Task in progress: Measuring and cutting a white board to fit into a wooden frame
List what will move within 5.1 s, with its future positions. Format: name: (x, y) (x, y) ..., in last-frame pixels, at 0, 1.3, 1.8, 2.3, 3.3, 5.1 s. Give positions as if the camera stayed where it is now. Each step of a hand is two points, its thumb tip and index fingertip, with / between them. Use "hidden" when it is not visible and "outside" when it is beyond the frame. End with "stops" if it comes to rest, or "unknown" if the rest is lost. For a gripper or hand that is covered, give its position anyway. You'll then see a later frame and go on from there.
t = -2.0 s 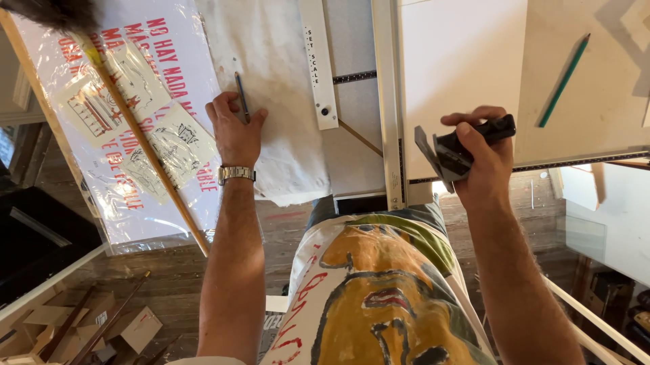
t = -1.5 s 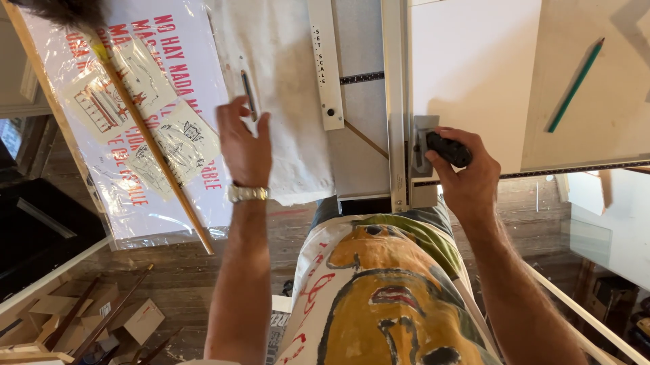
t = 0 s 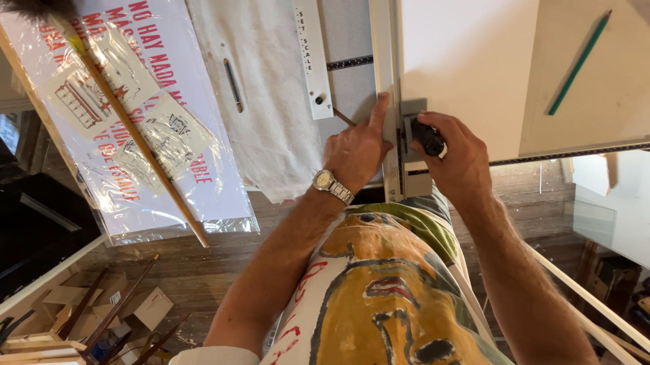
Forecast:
grey mat cutter with black handle: (420, 133) hidden hidden (408, 24) (591, 16) (600, 2)
left hand: (386, 148)/(382, 94) (386, 120)/(376, 35) (386, 127)/(375, 36) (385, 123)/(377, 30) (392, 121)/(377, 55) (395, 87)/(373, 82)

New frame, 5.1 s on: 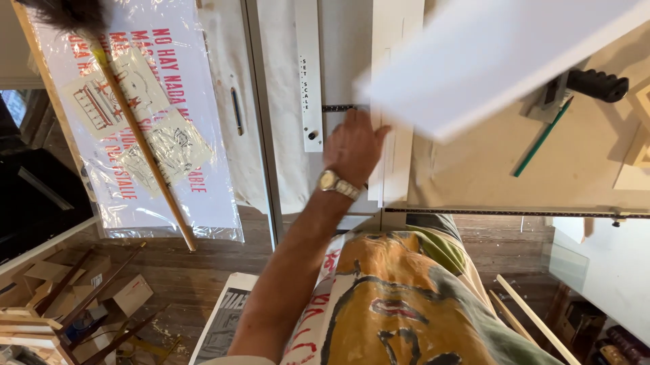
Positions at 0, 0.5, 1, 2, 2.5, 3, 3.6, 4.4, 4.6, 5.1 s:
white board: hidden hidden (546, 96) (491, 191) (440, 170) (476, 151) (444, 116) (482, 173) (485, 163) (474, 157)
hinged metal guide rail: (261, 117) (261, 117) (261, 117) (261, 117) (261, 117) (261, 117) (261, 117) (261, 117) (261, 117) (371, 123)
green pencil: (543, 137) (543, 137) (543, 137) (543, 137) (543, 137) (545, 133) (546, 130) (596, 150) stops
thin white board strip: (380, 96) (380, 90) (135, 47) (213, 145) stops
left hand: (387, 131)/(368, 124) (368, 130)/(362, 133) (158, 109)/(161, 108) (301, 201)/(308, 174) (339, 219)/(338, 200) (358, 210)/(355, 191) (335, 164)/(327, 146) (351, 193)/(346, 175) (240, 186)/(236, 163) (367, 176)/(363, 181)

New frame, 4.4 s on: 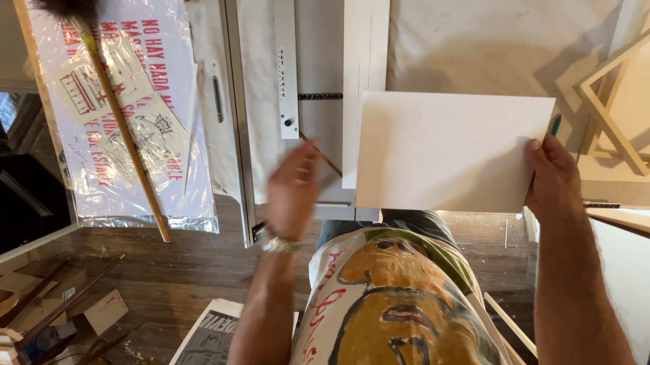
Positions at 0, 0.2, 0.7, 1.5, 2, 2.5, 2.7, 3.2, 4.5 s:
white board: (452, 152) (455, 144) (446, 141) stops
hinged metal guide rail: (238, 112) (238, 112) (348, 107) (351, 117) (351, 118) stops
left hand: (323, 163)/(318, 143) (214, 148)/(212, 129) (343, 156)/(340, 163) stops
right hand: (533, 140)/(523, 136) (533, 136)/(523, 133) (517, 128)/(512, 136) (511, 128)/(503, 129) (510, 128)/(506, 133) stops

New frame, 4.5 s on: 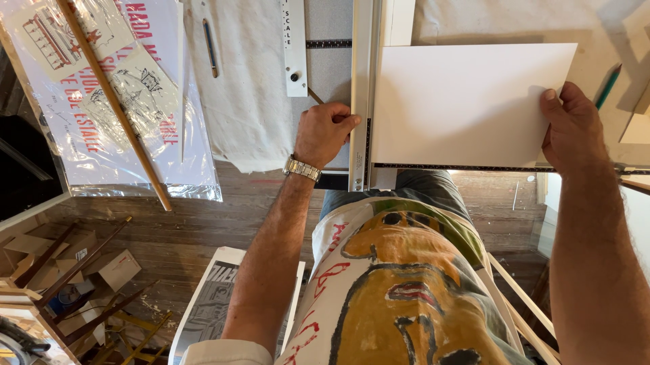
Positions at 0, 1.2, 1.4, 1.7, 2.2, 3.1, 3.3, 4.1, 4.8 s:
right hand: (548, 90)/(541, 95) (547, 89)/(541, 95) (547, 90)/(540, 92) (547, 89)/(541, 98) (547, 89)/(540, 95) (546, 91)/(542, 96) (549, 90)/(541, 96) (534, 169)/(538, 148) (537, 168)/(536, 149)

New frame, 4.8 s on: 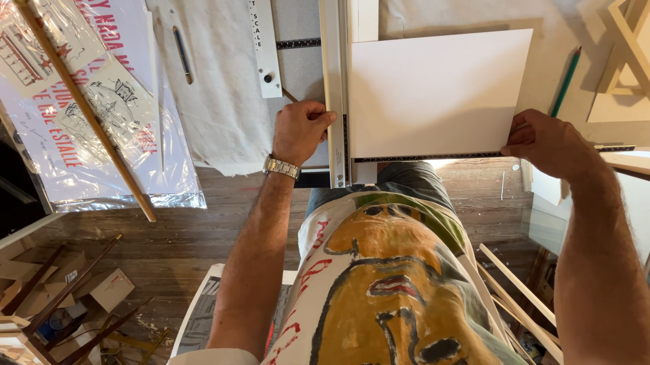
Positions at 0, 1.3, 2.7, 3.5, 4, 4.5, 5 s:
hinged metal guide rail: (334, 77) (333, 71) (333, 73) (333, 72) (340, 63) stops
left hand: (333, 114)/(329, 125) (331, 115)/(324, 127) (357, 156)/(320, 109) (357, 155)/(323, 110) (338, 134)/(318, 96) (349, 126)/(340, 69) (341, 126)/(335, 53)
right hand: (508, 153)/(506, 135) (507, 106)/(517, 106) (508, 105)/(511, 102) (508, 105)/(511, 101) outside outside (367, 120)/(379, 98)

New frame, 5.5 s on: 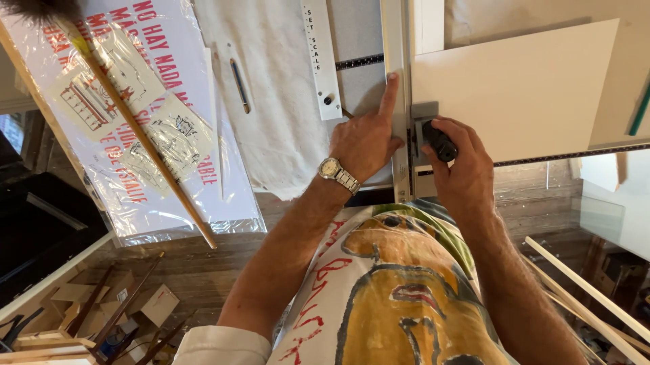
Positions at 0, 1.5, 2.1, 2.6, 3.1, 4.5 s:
grey mat cutter with black handle: (432, 136) (430, 53) (439, 214) (483, 110) outside outside
hinged metal guide rail: (398, 86) (398, 86) (398, 86) (402, 81) (368, 96) (278, 118)
left hand: (398, 145)/(391, 75) (405, 143)/(392, 72) (404, 142)/(391, 68) (401, 140)/(382, 86) (365, 160)/(350, 123) (419, 149)/(397, 122)
right hand: (424, 146)/(437, 122) (424, 63)/(435, 39) (430, 226)/(443, 204) unknown

